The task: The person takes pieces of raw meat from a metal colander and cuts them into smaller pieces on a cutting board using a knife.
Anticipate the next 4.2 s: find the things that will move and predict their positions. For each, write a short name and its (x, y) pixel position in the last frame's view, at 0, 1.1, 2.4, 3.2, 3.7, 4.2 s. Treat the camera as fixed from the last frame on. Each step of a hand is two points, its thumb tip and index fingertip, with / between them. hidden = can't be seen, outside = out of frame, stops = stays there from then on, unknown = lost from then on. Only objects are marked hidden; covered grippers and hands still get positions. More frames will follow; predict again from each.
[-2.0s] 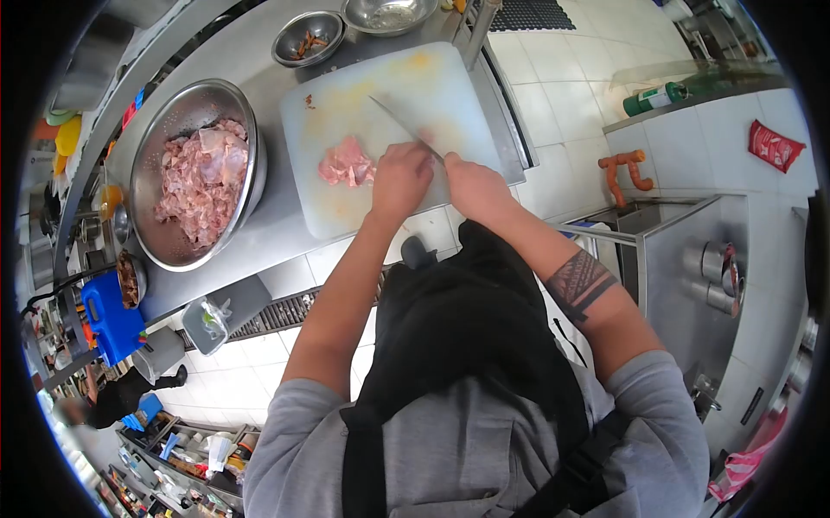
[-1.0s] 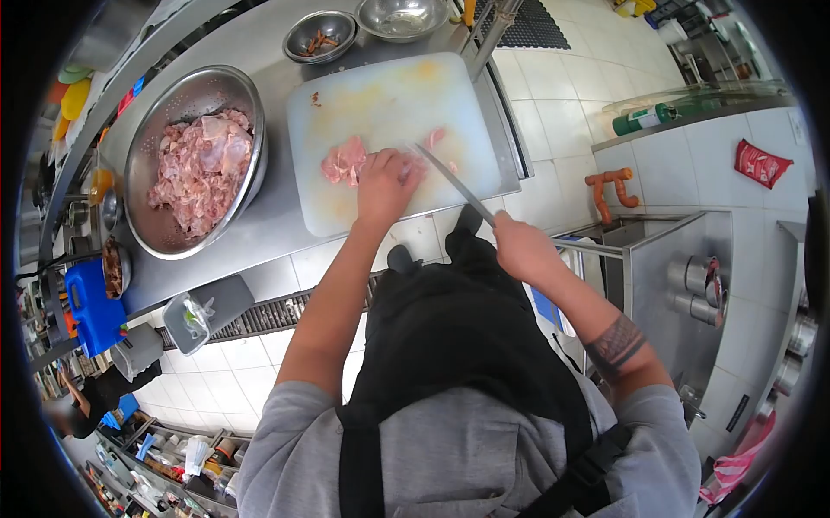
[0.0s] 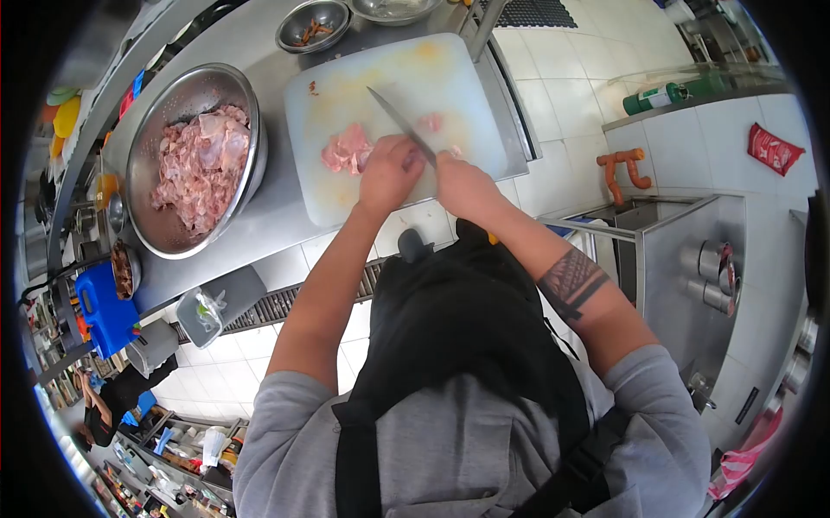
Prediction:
large knife with yellow handle: (423, 148) (429, 169) (471, 163) (462, 201) (446, 167) (426, 170)
small piece of raw meat: (411, 154) (404, 160) (403, 152) (416, 170) stops
left hand: (420, 162)/(415, 146) (409, 163)/(404, 152) (401, 154)/(399, 148) (423, 174)/(422, 163) (418, 181)/(417, 169) (418, 178)/(416, 170)
right hand: (450, 179)/(449, 173) (456, 202)/(458, 194) (488, 192)/(499, 188) (488, 235)/(494, 231) (476, 202)/(478, 194) (455, 203)/(456, 196)

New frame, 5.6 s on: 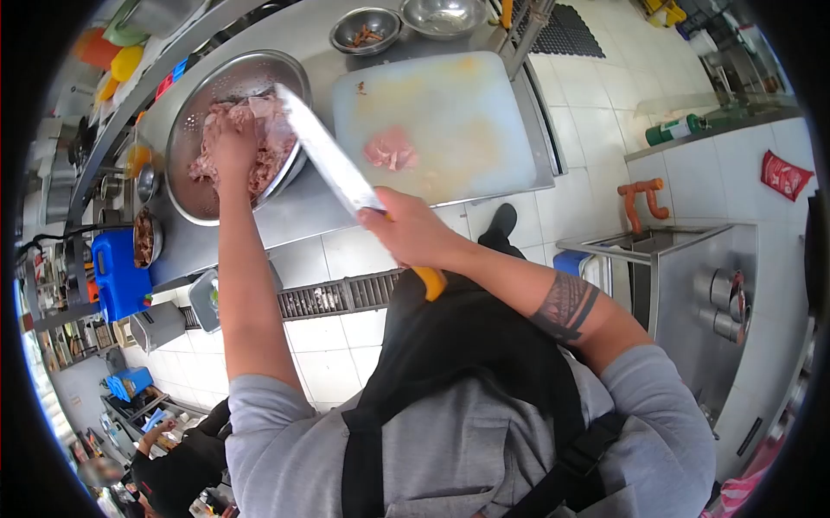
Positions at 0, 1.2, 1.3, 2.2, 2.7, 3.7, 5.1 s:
large knife with yellow handle: (353, 188) (503, 184) (498, 181) (512, 190) (525, 186) (484, 179) (451, 149)
pink piece of raw meat with white fat: (390, 149) (461, 151) (461, 155) (461, 154) (441, 148) (445, 152) (438, 150)
left hand: (239, 116)/(221, 103) (457, 153)/(454, 142) (461, 150)/(458, 138) (457, 149)/(453, 137) (441, 148)/(433, 137) (443, 151)/(440, 143) (442, 151)/(440, 143)
right hand: (363, 214)/(369, 218) (520, 217)/(526, 217) (517, 214)/(524, 213) (535, 221)/(543, 217) (547, 219)/(555, 219) (501, 208)/(509, 204) (474, 175)/(473, 169)

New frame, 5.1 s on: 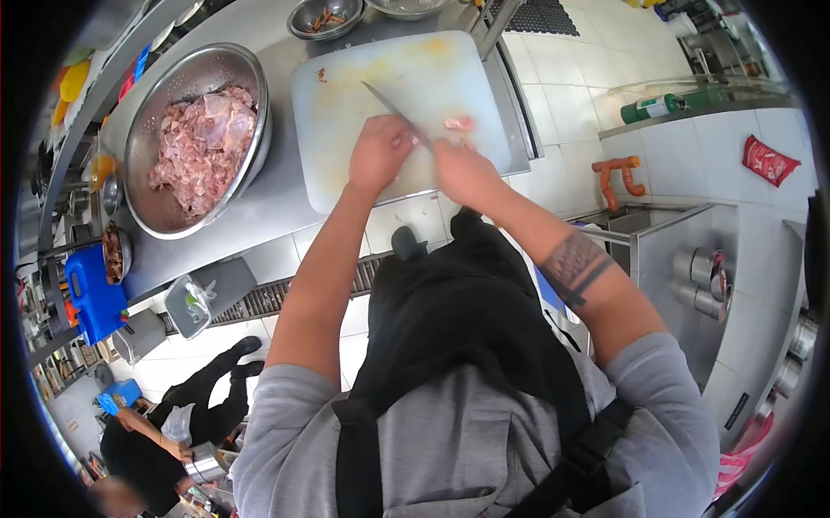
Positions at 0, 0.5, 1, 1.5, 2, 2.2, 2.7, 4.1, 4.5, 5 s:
large knife with yellow handle: (419, 136) (474, 178) (418, 141) (455, 183) (438, 173) (409, 144) (459, 185) (410, 157) (471, 203) (459, 184)
pink piece of raw meat with white fat: (405, 139) (395, 139) (395, 138) (394, 139) (388, 140) (388, 141) (382, 137) (380, 145) (386, 154) (375, 148)
left hand: (409, 138)/(407, 130) (396, 143)/(389, 129) (401, 143)/(396, 129) (403, 141)/(395, 131) (393, 144)/(388, 129) (396, 146)/(393, 132) (379, 144)/(373, 130) (406, 170)/(403, 162) (394, 157)/(389, 152) (367, 140)/(367, 129)
right hand: (444, 164)/(444, 157) (499, 214)/(508, 212) (442, 172)/(440, 160) (484, 214)/(487, 206) (467, 207)/(470, 198) (432, 173)/(432, 164) (489, 216)/(492, 209) (437, 186)/(435, 177) (499, 229)/(508, 222) (476, 209)/(486, 205)

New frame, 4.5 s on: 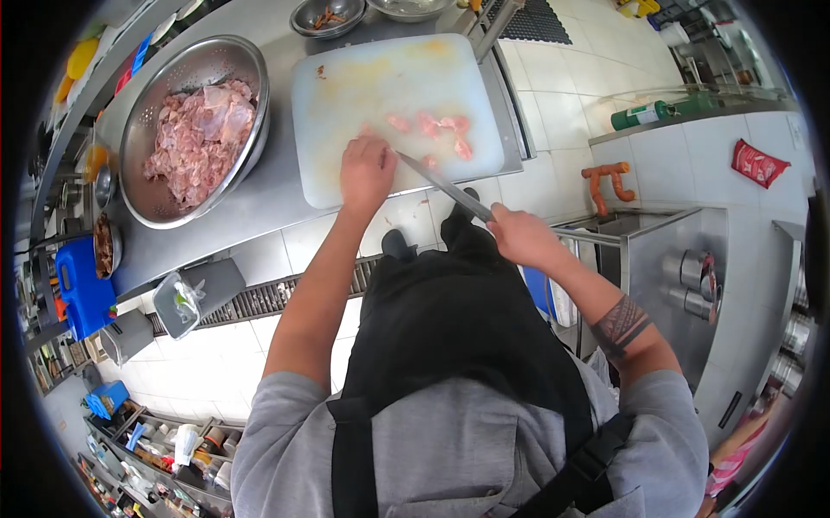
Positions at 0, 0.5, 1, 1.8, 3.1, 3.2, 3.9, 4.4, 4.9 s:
large knife with yellow handle: (466, 199) (454, 181) (431, 185) (433, 183) (376, 155) (383, 161) (433, 155) (424, 188) (293, 185)
pink piece of raw meat with white fat: (383, 150) (372, 144) (373, 154) (377, 150) (366, 153) (368, 148) (407, 146) (286, 124) (183, 119)
left hand: (390, 153)/(386, 148) (364, 136)/(365, 125) (379, 155)/(377, 144) (374, 155)/(368, 147) (364, 158)/(362, 152) (364, 157)/(362, 150) (381, 141)/(358, 112) (444, 149)/(422, 116) (188, 122)/(175, 112)
right hand: (494, 225)/(502, 219) (471, 206)/(480, 202) (456, 215)/(462, 209) (460, 214)/(469, 209) (399, 183)/(398, 169) (405, 185)/(404, 172) (466, 180)/(464, 170) (416, 191)/(416, 198) (307, 214)/(314, 207)

